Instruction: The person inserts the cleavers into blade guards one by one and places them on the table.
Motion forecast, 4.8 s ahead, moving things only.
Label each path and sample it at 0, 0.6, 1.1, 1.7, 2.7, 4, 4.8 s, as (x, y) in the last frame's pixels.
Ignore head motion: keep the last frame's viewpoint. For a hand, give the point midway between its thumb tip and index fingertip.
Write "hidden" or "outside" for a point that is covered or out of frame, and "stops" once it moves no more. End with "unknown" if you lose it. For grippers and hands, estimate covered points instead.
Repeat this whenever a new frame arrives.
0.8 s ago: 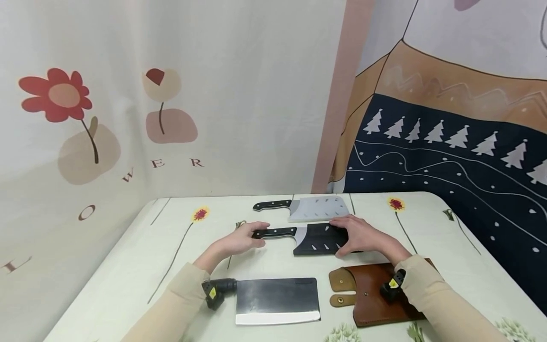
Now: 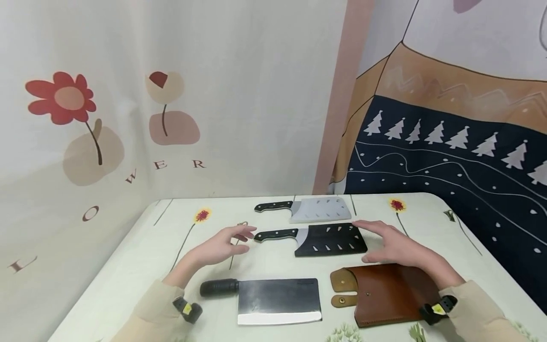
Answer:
steel cleaver with round black handle: (268, 299) (268, 299) (268, 299) (268, 299) (274, 277) (293, 274) (299, 275)
brown leather blade sheath: (390, 294) (390, 294) (390, 294) (392, 295) (382, 283) (366, 277) (356, 278)
left hand: (245, 241) (222, 273) (219, 287) (221, 291) (225, 270) (246, 265) (260, 265)
right hand: (350, 241) (379, 277) (386, 292) (387, 296) (376, 285) (360, 278) (352, 279)

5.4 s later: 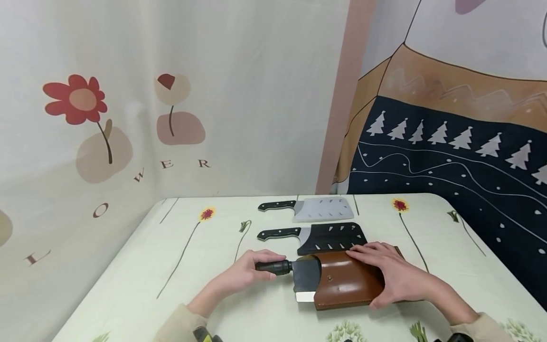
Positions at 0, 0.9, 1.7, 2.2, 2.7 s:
steel cleaver with round black handle: (305, 276) (297, 273) (293, 271) stops
brown leather blade sheath: (352, 279) (342, 287) (337, 286) stops
left hand: (274, 268) (281, 273) (283, 274) (282, 276) (278, 272)
right hand: (348, 280) (334, 289) (328, 289) (326, 289) (342, 276)

